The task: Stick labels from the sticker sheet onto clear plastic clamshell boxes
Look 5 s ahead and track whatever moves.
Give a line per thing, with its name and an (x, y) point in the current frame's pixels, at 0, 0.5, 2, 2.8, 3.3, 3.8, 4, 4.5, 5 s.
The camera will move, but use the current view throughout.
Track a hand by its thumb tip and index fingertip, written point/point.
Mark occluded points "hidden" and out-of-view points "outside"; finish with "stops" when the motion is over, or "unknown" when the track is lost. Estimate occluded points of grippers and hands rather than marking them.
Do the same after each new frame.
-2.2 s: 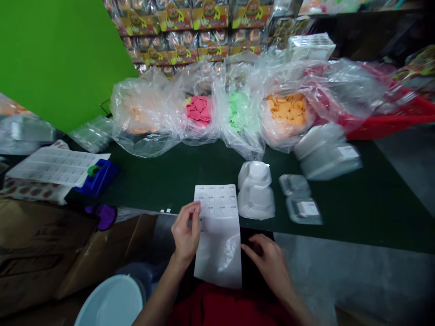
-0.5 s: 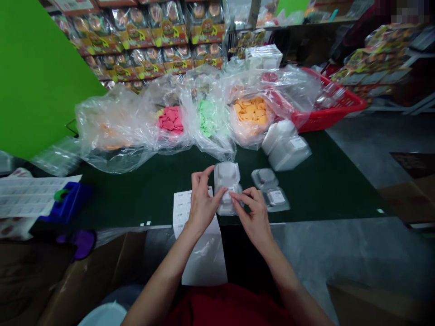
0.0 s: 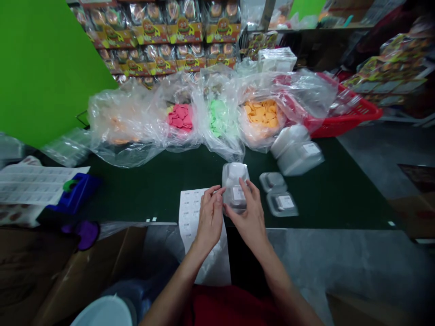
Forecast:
white sticker sheet: (200, 235) (200, 235) (192, 236) (189, 224) (187, 214) stops
small white label: (239, 193) hidden (284, 199) stops
small white label: hidden hidden hidden (161, 205) (214, 232) (233, 197) (244, 192) (242, 192) (238, 194)
clear plastic clamshell box: (237, 186) hidden (278, 192) stops
left hand: (217, 196)/(226, 189) (226, 198)/(228, 186) (180, 248)/(182, 241) (155, 207)/(160, 205) (212, 244)/(207, 224) (225, 194)/(224, 197) (240, 186)/(228, 168) (237, 189)/(232, 173) (218, 197)/(226, 191)

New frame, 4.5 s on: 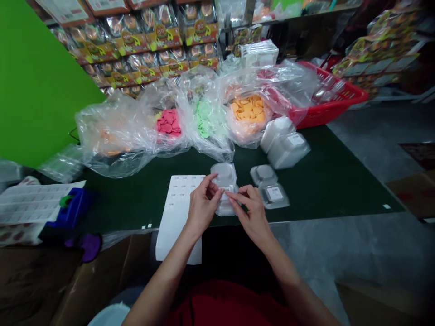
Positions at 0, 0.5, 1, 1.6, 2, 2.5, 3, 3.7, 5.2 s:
white sticker sheet: (180, 217) (180, 217) (180, 217) (185, 219) (194, 232) (192, 236) (189, 231) stops
small white label: (227, 192) (225, 193) (238, 188) (275, 194) stops
small white label: hidden hidden hidden hidden hidden (203, 227) (184, 200) (210, 230) (226, 194)
clear plastic clamshell box: (225, 187) (225, 186) (229, 186) (269, 187) stops
left hand: (223, 189)/(218, 173) (205, 199)/(213, 192) (210, 200)/(215, 191) (177, 207)/(179, 195) (183, 235)/(187, 218) (201, 226)/(208, 225) (180, 199)/(185, 202) (204, 224)/(205, 227) (206, 196)/(212, 190)
right hand: (234, 199)/(225, 192) (214, 206)/(226, 178) (224, 201)/(232, 179) (267, 205)/(273, 189) (202, 234)/(201, 235) (200, 233)/(199, 238) (202, 229)/(202, 218) (211, 230)/(210, 233) (222, 202)/(232, 179)

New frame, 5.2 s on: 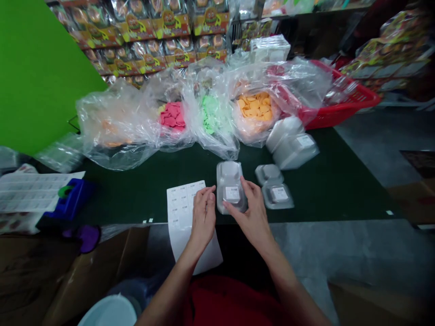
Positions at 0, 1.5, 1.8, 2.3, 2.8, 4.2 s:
white sticker sheet: (190, 227) (194, 230) (197, 241) (197, 237) (197, 232) (193, 227)
small white label: (232, 193) (280, 194) stops
small white label: hidden hidden hidden hidden (194, 209) (232, 192)
clear plastic clamshell box: (231, 186) (274, 186) stops
left hand: (211, 194)/(217, 188) (184, 215)/(190, 201) (196, 231)/(201, 219) (196, 224)/(200, 225) (190, 209)/(192, 212) (232, 186)/(222, 168)
right hand: (227, 201)/(238, 178) (245, 228)/(243, 227) (203, 234)/(202, 234) (203, 232)/(203, 236) (203, 227)/(202, 230) (259, 202)/(255, 198)

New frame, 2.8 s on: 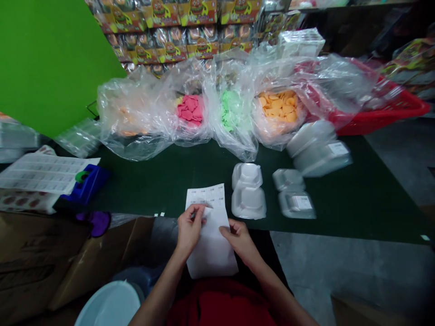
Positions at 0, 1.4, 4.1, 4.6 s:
white sticker sheet: (211, 231) (212, 227) (197, 233) (192, 233)
small white label: (206, 206) (248, 193) (304, 203) (304, 203)
left hand: (204, 207)/(206, 210) (255, 188)/(244, 168) unknown
right hand: (217, 227)/(216, 230) (285, 210)/(279, 204) (205, 252)/(201, 240) (194, 250)/(188, 235)

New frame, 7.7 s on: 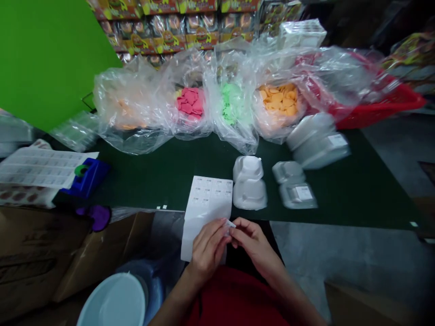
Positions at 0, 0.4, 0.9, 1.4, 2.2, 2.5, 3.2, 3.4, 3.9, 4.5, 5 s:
white sticker sheet: (207, 216) (207, 216) (207, 216) (207, 216) (207, 216) (207, 216) (210, 220) (209, 221) (210, 230) stops
small white label: (230, 225) (236, 229) (258, 186) (258, 186) (260, 185) (269, 185) (305, 192) stops
clear plastic clamshell box: (249, 182) (249, 182) (249, 182) (249, 182) (252, 178) (256, 179) (296, 184) stops
left hand: (224, 241)/(228, 228) (233, 217)/(231, 222) (257, 177)/(243, 157) (253, 180)/(245, 162) (229, 187)/(237, 183) (231, 188)/(234, 181) (197, 198)/(200, 188) (200, 208)/(205, 197) (206, 221)/(207, 215) (206, 217)/(209, 219) (183, 200)/(185, 203)
right hand: (229, 227)/(231, 236) (241, 231)/(240, 232) (288, 206)/(279, 201) (264, 195)/(255, 187) (245, 193)/(259, 168) (255, 193)/(266, 171) (284, 210)/(282, 203) (232, 227)/(228, 225) (214, 231)/(208, 217) (216, 231)/(212, 223) (219, 229)/(219, 224)

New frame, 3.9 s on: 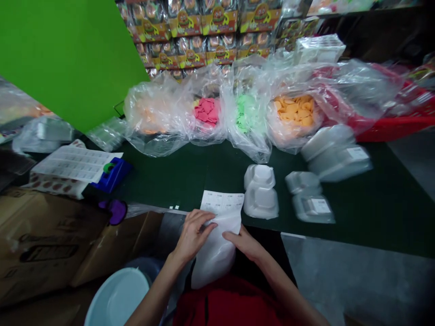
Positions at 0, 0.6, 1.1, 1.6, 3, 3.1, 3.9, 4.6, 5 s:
small white label: hidden hidden (199, 204) (248, 230) (268, 193) (266, 195) (299, 194) (320, 205) (320, 205)
clear plastic clamshell box: (261, 190) (261, 190) (261, 190) (261, 190) (261, 190) (261, 190) (287, 186) (310, 196) (310, 196)
left hand: (216, 224)/(217, 218) (216, 220)/(219, 223) (195, 202)/(197, 205) (242, 244)/(246, 231) (265, 190)/(262, 174) (258, 188)/(251, 172) (237, 197)/(238, 193) (204, 207)/(207, 196) (204, 222)/(210, 207)
right hand: (224, 235)/(218, 221) (225, 235)/(221, 227) (229, 233)/(228, 229) (246, 225)/(249, 236) (276, 207)/(265, 197) (274, 206)/(268, 196) (278, 203)/(295, 181) (295, 225)/(290, 219) (215, 237)/(210, 224)

